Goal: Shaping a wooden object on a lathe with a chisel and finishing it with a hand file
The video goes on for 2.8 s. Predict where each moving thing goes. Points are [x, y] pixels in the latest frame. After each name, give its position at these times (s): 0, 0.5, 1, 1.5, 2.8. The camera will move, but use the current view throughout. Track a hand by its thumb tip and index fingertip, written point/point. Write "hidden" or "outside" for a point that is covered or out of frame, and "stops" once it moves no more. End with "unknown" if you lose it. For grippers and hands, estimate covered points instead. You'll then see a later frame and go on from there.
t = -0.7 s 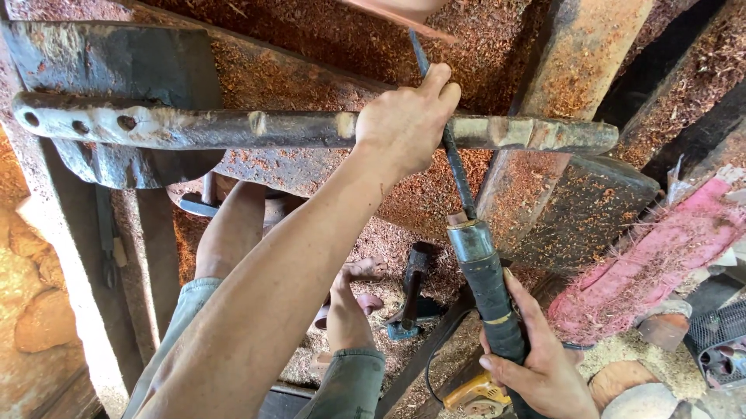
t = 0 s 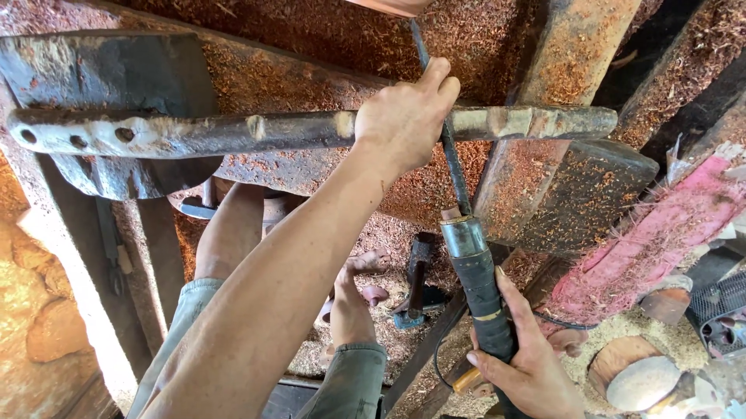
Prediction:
right hand: [472, 356]/[496, 276] [492, 352]/[513, 266] [487, 354]/[507, 268] [471, 351]/[495, 274] [480, 350]/[501, 269]

